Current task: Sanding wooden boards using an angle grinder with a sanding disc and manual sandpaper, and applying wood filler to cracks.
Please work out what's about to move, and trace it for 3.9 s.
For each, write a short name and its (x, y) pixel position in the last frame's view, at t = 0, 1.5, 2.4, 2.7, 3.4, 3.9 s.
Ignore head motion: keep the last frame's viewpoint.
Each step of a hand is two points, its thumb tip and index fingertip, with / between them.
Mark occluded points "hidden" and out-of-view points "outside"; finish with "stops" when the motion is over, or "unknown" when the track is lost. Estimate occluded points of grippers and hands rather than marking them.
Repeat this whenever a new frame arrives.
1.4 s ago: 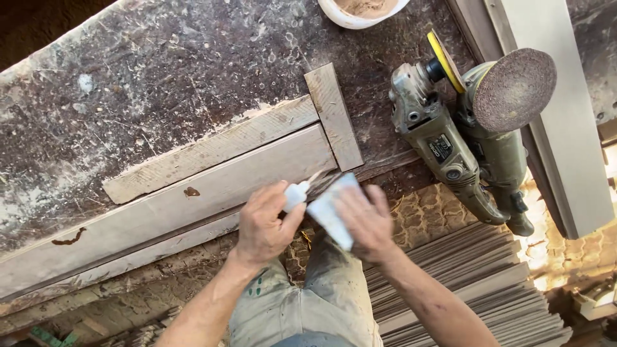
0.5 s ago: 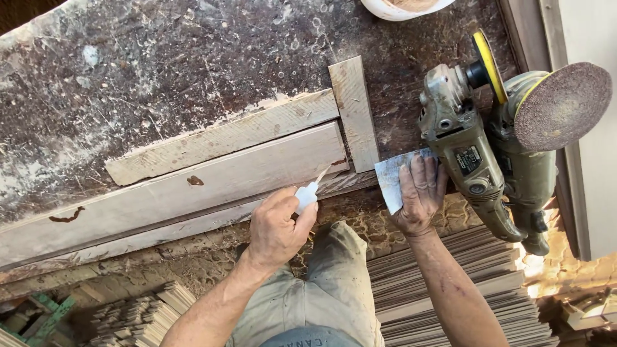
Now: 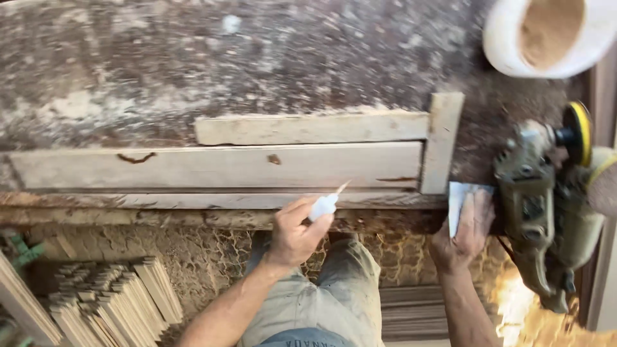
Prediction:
small white glue bottle: (323, 206) (241, 189) (226, 205) (221, 211) (166, 182) (47, 162)
light blue sandpaper sheet: (469, 204) (326, 182) (304, 187) (304, 187) (329, 191) (320, 172)
left hand: (326, 213)/(324, 205) (246, 196)/(242, 189) (232, 210)/(231, 206) (229, 220)/(232, 212) (169, 188)/(173, 181) (47, 167)/(49, 161)
right hand: (445, 209)/(461, 194) (327, 211)/(360, 171) unknown

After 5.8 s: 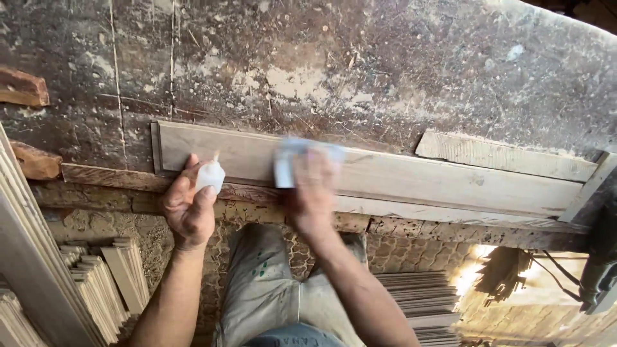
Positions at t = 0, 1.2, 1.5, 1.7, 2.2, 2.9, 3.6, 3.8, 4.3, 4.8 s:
small white glue bottle: (209, 177) (297, 189) (288, 187) (308, 189) (344, 185) (271, 184) (143, 170) (163, 177) (146, 171) (153, 169)
light blue sandpaper sheet: (307, 164) (457, 173) (461, 171) (463, 170) (467, 170) (468, 177) (291, 167) (433, 183) (254, 181) (265, 174)
left hand: (209, 192)/(189, 174) (305, 196)/(296, 191) (296, 192)/(288, 188) (316, 197)/(310, 187) (352, 190)/(347, 184) (279, 189)/(275, 187) (140, 178)/(137, 183) (162, 184)/(160, 169) (139, 175)/(138, 176) (148, 174)/(147, 169)
right hand: (291, 185)/(296, 155) (437, 187)/(449, 163) (438, 187)/(451, 163) (437, 187)/(451, 162) (438, 186)/(451, 162) (446, 186)/(456, 166) (311, 190)/(292, 151) (417, 188)/(432, 170) (281, 194)/(253, 170) (288, 192)/(263, 163)

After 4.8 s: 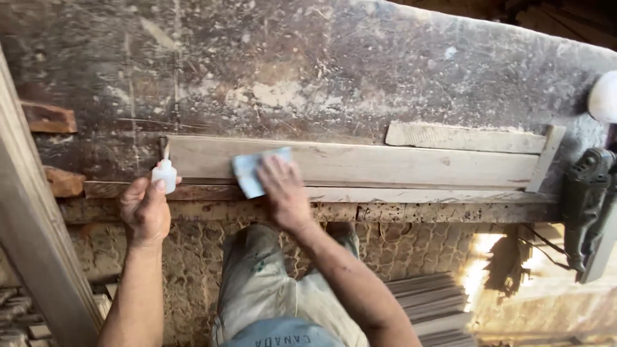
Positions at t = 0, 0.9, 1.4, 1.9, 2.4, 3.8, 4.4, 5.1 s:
small white glue bottle: (164, 177) (247, 179) (414, 201) (438, 188) (483, 196) (386, 193) (319, 186) (269, 211)
light blue sandpaper sheet: (260, 171) (380, 174) (437, 184) (547, 175) (554, 178) (546, 178) (564, 182) (432, 171)
left hand: (159, 182)/(159, 177) (246, 185)/(243, 179) (417, 209)/(411, 194) (444, 190)/(438, 187) (491, 201)/(482, 196) (392, 193)/(388, 191) (324, 187)/(321, 187) (275, 212)/(274, 208)
right hand: (283, 192)/(258, 166) (377, 193)/(385, 170) (442, 199)/(443, 179) (536, 189)/(542, 173) (545, 189)/(551, 178) (534, 189)/(543, 177) (553, 199)/(559, 185) (426, 185)/(429, 168)

